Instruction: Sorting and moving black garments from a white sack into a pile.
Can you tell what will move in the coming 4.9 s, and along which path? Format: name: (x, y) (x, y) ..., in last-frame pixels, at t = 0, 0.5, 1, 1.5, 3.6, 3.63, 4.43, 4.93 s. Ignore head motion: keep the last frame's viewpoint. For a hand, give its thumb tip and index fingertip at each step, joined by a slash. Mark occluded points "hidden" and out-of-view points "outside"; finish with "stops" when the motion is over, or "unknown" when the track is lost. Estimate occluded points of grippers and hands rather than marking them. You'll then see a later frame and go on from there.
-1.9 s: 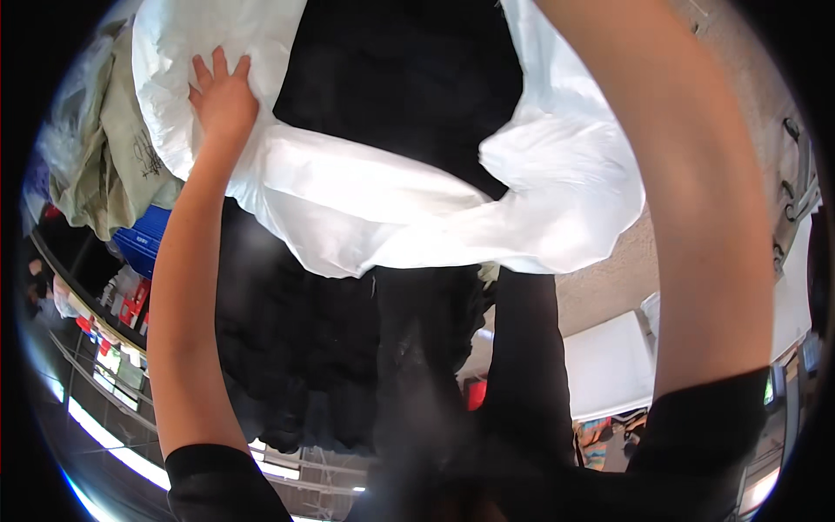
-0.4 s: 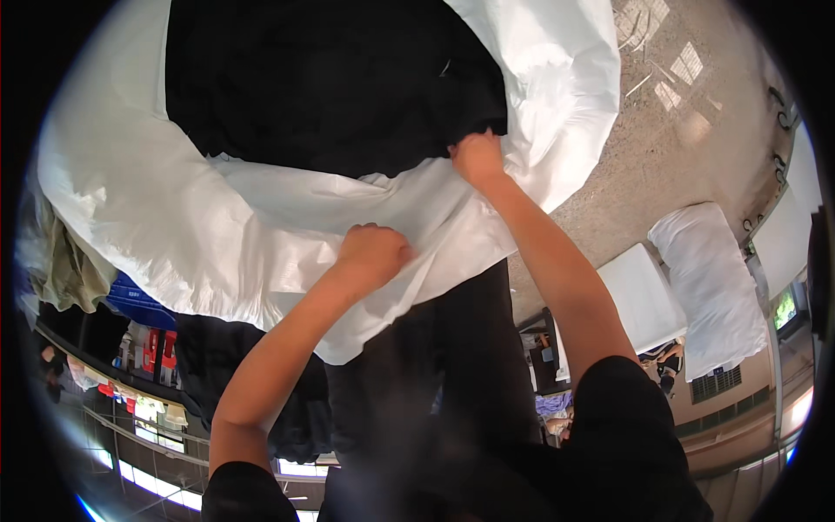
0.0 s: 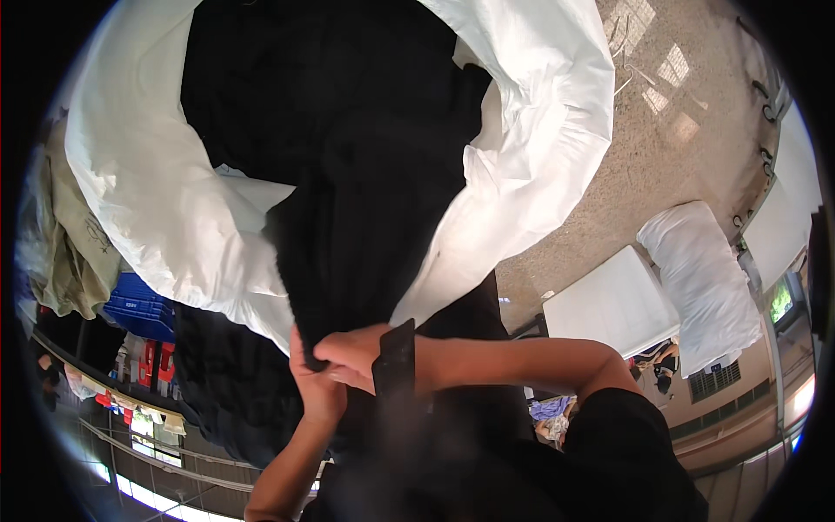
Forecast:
small bundle of black garments: (352, 209) (386, 248) (333, 222) (340, 167) outside outside outside (268, 464)
left hand: (345, 352)/(316, 312) (349, 458)/(369, 443) (275, 329)/(299, 304) (314, 324)/(279, 261) outside outside outside (294, 485)/(299, 481)
right hand: (336, 376)/(334, 363) (384, 192)/(374, 176) (348, 100)/(383, 93) (440, 302)/(406, 284) outside outside outside outside

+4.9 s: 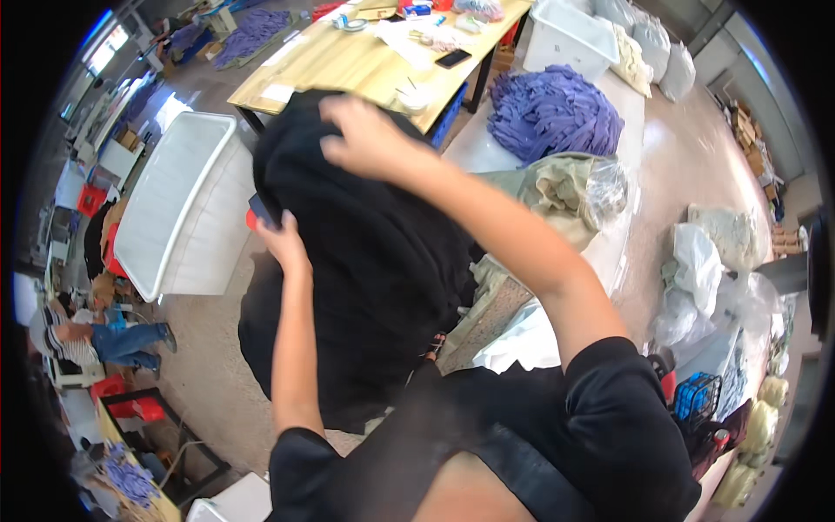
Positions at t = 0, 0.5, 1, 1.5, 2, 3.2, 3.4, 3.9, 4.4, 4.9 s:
white sack: (522, 342) (522, 342) (548, 388) (499, 395) (531, 377) (525, 380) (553, 398) (551, 414) stops
small bundle of black garments: (365, 228) (422, 247) hidden hidden hidden hidden hidden hidden hidden hidden
large bundle of black garments: (545, 393) (545, 393) (545, 393) (545, 393) (545, 393) (547, 379) (510, 370) (508, 374) (534, 400) (527, 386)
left hand: (291, 213)/(273, 213) (359, 261)/(350, 247) (487, 384)/(497, 381) (512, 378)/(520, 378) (577, 318)/(586, 320) (585, 340)/(582, 335) (581, 357)/(583, 351) (520, 361)/(522, 358) (536, 383)/(543, 388) (552, 359)/(557, 366)
right hand: (338, 149)/(335, 113) (400, 263)/(386, 239) (499, 404)/(501, 401) (542, 397)/(538, 394) (589, 375)/(588, 375) (528, 385)/(526, 385) (489, 400)/(487, 397) (511, 404)/(510, 399) (532, 428)/(539, 423) (529, 414)/(513, 412)

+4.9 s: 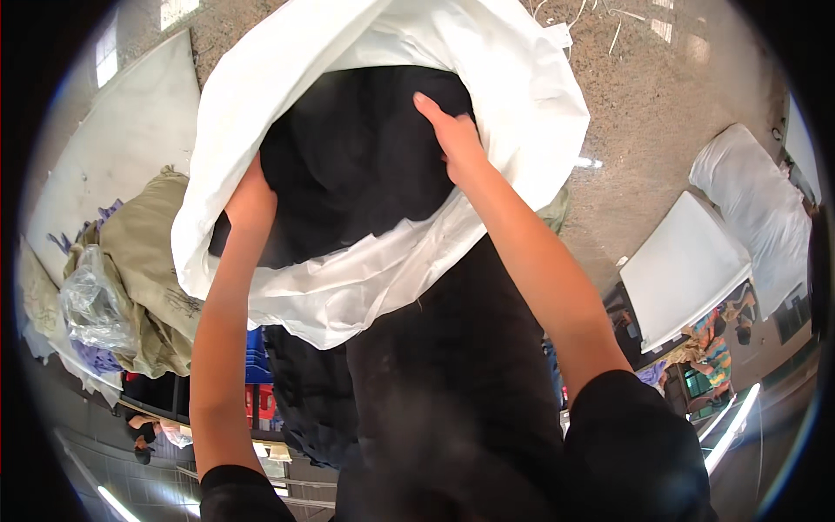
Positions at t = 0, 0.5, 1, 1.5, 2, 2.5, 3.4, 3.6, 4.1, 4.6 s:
large bundle of black garments: (359, 163) (378, 157) (363, 148) (400, 190) (297, 429) (231, 435) (272, 279) (255, 313) (248, 284) (253, 291)
left hand: (264, 182)/(265, 146) (322, 102)/(299, 80) (313, 106)/(289, 103) (280, 210)/(323, 184) outside (273, 507)/(224, 478) (312, 432)/(290, 406) (322, 434)/(298, 405) (328, 430)/(303, 401) (330, 432)/(305, 401)
right hand: (425, 105)/(439, 118) (470, 184)/(471, 155) (440, 87)/(429, 87) (494, 225)/(487, 191) (546, 321)/(543, 268) outside (330, 426)/(303, 395) (445, 380)/(411, 317) (548, 317)/(529, 228) (397, 327)/(396, 246)

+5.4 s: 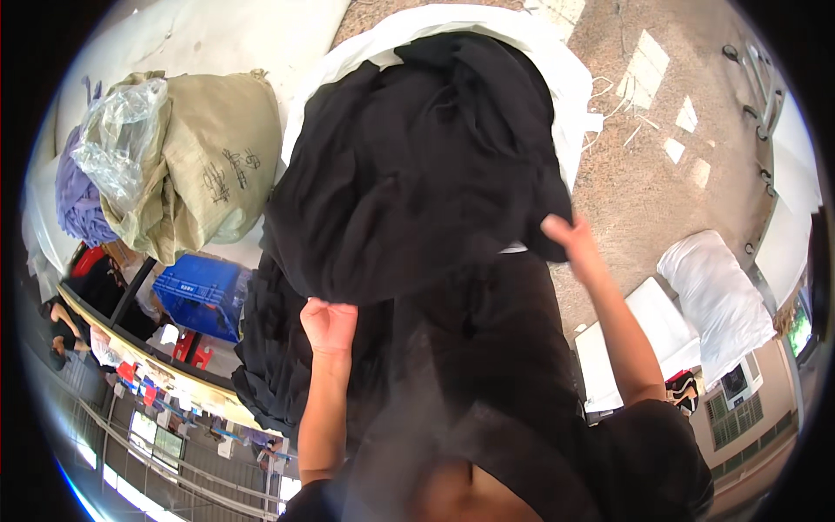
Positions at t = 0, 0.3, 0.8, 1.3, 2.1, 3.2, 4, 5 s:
white sack: (522, 46) (522, 46) (522, 46) (527, 128) (508, 85) stops
large bundle of black garments: (417, 176) (420, 109) (369, 166) (363, 184) (401, 159) (257, 425) (288, 230) outside
left hand: (322, 298)/(322, 265) (305, 306)/(314, 277) (320, 287)/(321, 251) (270, 351)/(283, 324) (290, 316)/(299, 284) (333, 308)/(338, 278) (344, 286)/(337, 261) outside
right hand: (549, 217)/(550, 197) (381, 178)/(373, 132) (378, 300)/(355, 288) (559, 133)/(555, 128) (498, 227)/(496, 213) unknown

